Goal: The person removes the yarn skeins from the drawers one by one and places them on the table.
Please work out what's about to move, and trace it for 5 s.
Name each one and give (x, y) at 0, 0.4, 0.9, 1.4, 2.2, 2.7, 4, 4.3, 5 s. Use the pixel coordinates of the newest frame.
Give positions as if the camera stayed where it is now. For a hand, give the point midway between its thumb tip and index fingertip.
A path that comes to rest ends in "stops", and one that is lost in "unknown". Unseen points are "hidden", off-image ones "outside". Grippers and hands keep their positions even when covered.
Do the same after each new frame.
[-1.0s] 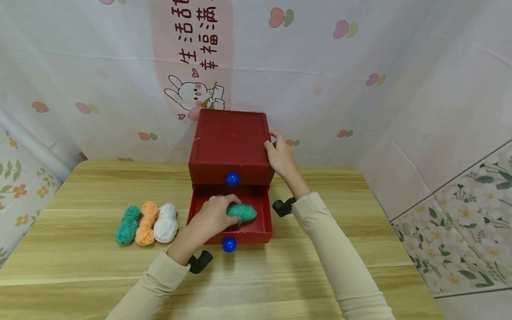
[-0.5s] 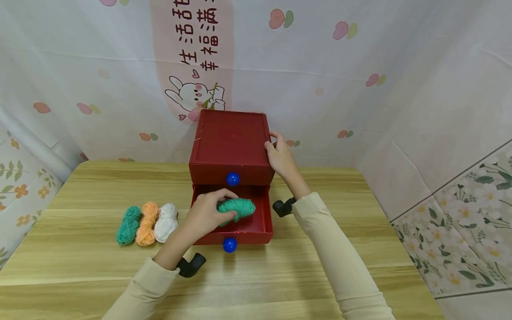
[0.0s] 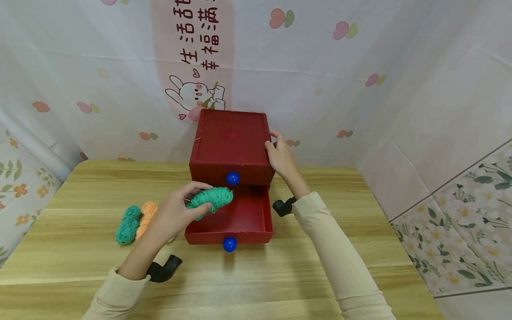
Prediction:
light green yarn skein: (210, 200) (165, 196) (116, 203) (107, 215) (112, 220) stops
red middle drawer with blue knob: (230, 220) (230, 220) (230, 220) (230, 220) (230, 220) (230, 220) (230, 220) (230, 220) (232, 209)
left hand: (214, 198) (167, 192) (116, 200) (104, 213) (108, 218) (146, 218) (231, 250) (233, 249) (235, 230)

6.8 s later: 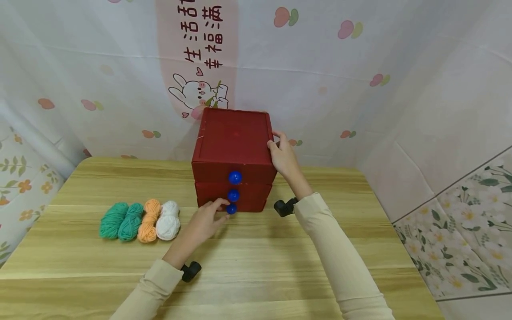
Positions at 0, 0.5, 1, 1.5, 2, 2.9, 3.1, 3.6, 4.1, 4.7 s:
red bottom drawer with blue knob: (233, 205) (232, 205) (232, 210) (232, 218) (231, 225) stops
coral yarn skein: hidden hidden (215, 212) (215, 212) (215, 212) (215, 212) (220, 228) (221, 227) (222, 227) (217, 222)
left hand: (232, 211) (237, 212) (237, 220) (237, 235) (237, 251) (228, 239) (224, 232) (226, 232) (225, 230) (220, 221)

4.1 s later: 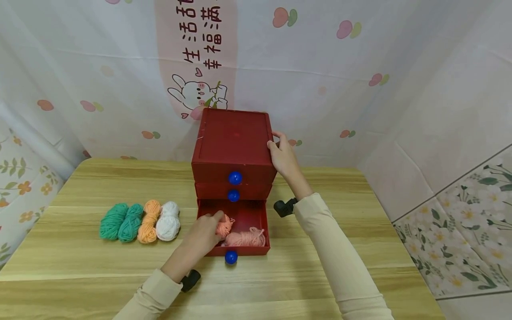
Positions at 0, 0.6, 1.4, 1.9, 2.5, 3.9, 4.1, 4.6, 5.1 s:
coral yarn skein: (222, 228) (217, 223) (132, 202) (91, 206) (93, 219) stops
left hand: (225, 231) (220, 222) (130, 197) (89, 200) (89, 212) (210, 217) (229, 224) (243, 233) (242, 240)

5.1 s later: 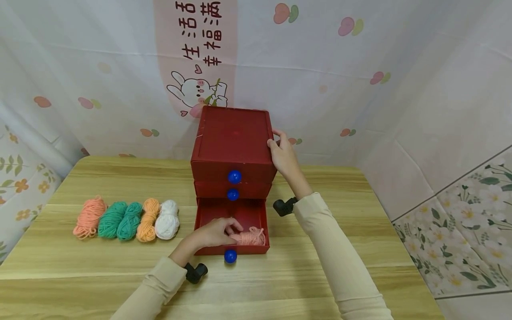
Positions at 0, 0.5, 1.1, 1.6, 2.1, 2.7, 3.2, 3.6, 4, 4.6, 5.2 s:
pale pink yarn skein: (246, 237) (243, 227) (198, 217) (121, 205) (71, 205) (66, 221) stops
left hand: (242, 239) (237, 228) (193, 220) (114, 210) (63, 210) (60, 223) (68, 217) (72, 215) (144, 226) (227, 264) (233, 261)

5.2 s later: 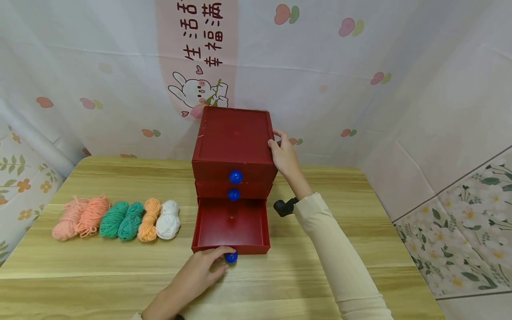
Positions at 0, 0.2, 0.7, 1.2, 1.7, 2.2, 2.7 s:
red bottom drawer with blue knob: (231, 228) (230, 227) (231, 222) (231, 222) (231, 223) (231, 221) (231, 216)
left hand: (234, 261) (233, 259) (235, 248) (235, 247) (234, 247) (234, 245) (235, 233)

